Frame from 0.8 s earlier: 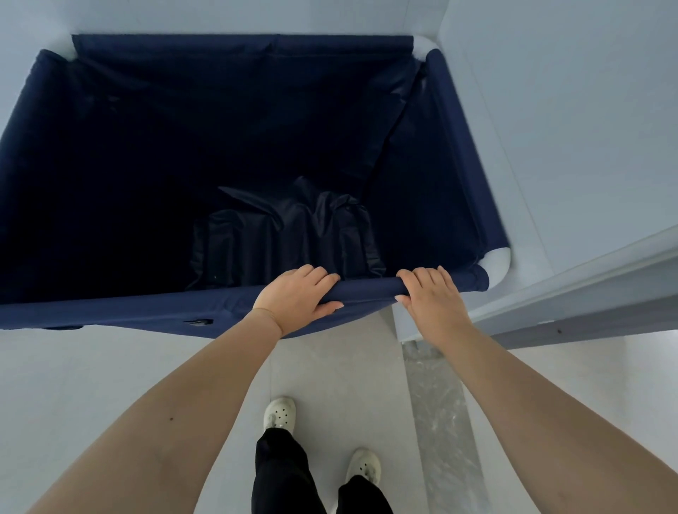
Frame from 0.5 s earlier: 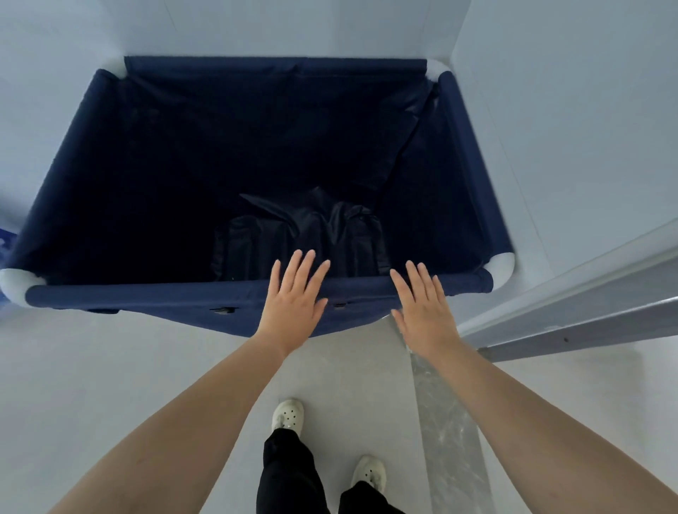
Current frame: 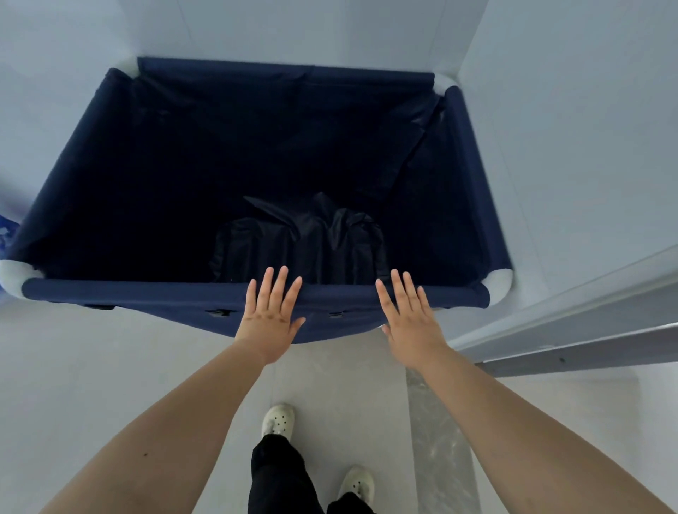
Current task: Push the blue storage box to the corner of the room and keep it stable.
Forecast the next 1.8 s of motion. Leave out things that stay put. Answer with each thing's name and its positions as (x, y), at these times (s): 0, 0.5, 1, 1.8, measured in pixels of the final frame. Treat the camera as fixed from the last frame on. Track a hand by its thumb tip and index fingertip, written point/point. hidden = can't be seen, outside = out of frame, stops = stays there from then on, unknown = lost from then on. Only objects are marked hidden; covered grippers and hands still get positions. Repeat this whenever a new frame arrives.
left hand: (303, 312)/(289, 274) (313, 303)/(330, 269) stops
right hand: (384, 319)/(385, 279) (433, 300)/(436, 276) (437, 298)/(434, 278) (438, 297)/(433, 277)

